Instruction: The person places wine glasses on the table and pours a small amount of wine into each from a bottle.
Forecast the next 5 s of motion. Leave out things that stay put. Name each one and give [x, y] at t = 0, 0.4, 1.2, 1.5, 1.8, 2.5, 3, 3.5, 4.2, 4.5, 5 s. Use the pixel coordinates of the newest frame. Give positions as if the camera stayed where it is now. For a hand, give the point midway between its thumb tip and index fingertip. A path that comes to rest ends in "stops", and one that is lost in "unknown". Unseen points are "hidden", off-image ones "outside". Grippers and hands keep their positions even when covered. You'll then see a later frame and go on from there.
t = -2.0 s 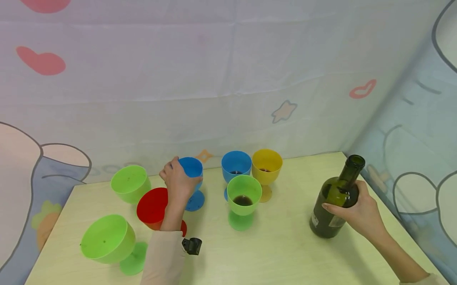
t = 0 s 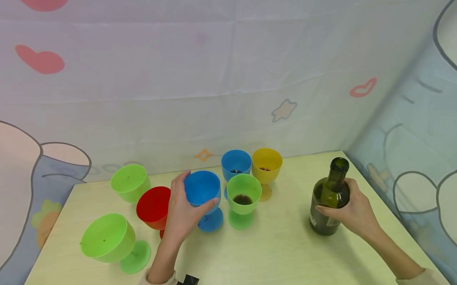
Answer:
blue plastic goblet: [204, 196] [205, 199] [207, 204] [208, 205] [209, 207] [213, 210] [217, 210] [218, 210] [219, 212] stops
dark green wine bottle: [330, 198] [328, 198] [326, 200] [324, 200] [319, 198] [312, 202] [307, 198] [303, 198] [303, 197] [305, 196] [307, 195]
left hand: [202, 183] [203, 185] [206, 188] [207, 191] [208, 193] [214, 199] [217, 201] [219, 202] [221, 204] stops
right hand: [321, 191] [320, 191] [316, 192] [313, 193] [310, 195] [299, 198] [290, 197] [284, 196] stops

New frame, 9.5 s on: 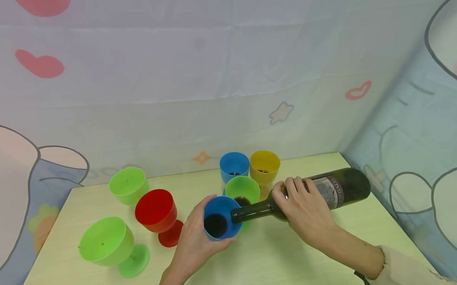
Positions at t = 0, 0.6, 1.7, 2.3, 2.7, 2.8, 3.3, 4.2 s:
blue plastic goblet: [221, 218] [219, 217] [207, 214] [205, 214] [206, 213] [206, 212] [205, 209] [203, 195]
dark green wine bottle: [303, 196] [301, 201] [305, 194] [319, 197] stops
right hand: [279, 193] [281, 199] [300, 192] [308, 189] stops

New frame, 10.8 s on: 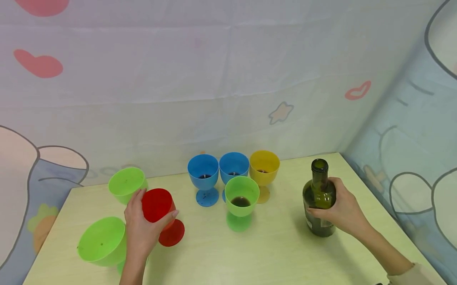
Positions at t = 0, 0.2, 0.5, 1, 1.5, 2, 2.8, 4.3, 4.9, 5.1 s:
red plastic goblet: [159, 215] [159, 215] [159, 214] [158, 214] [159, 215] [157, 213] [174, 210] [201, 215] [207, 213] [208, 213]
dark green wine bottle: [319, 199] [319, 199] [320, 199] [320, 199] [319, 200] [319, 200] [319, 200] [316, 201] [308, 200] [307, 202]
left hand: [162, 195] [161, 196] [160, 196] [158, 199] [156, 199] [156, 198] [174, 194] [203, 204] [210, 204] [210, 203]
right hand: [310, 191] [309, 191] [310, 191] [310, 191] [310, 192] [310, 192] [309, 192] [306, 196] [299, 198] [295, 198]

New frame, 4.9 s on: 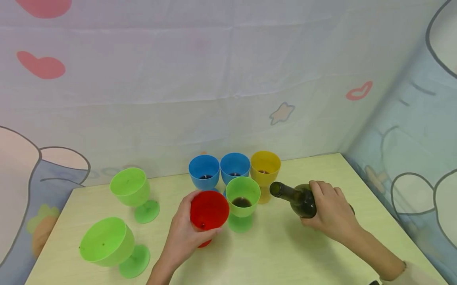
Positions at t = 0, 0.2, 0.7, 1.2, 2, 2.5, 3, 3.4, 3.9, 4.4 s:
dark green wine bottle: [309, 201] [308, 203] [300, 203] [295, 203] [298, 199] [300, 197] [301, 194] [302, 192] [303, 189] hidden
left hand: [211, 205] [212, 204] [216, 204] [219, 205] stops
right hand: [300, 198] [296, 199] [284, 199] [276, 200] [275, 198] [276, 194] [277, 187] stops

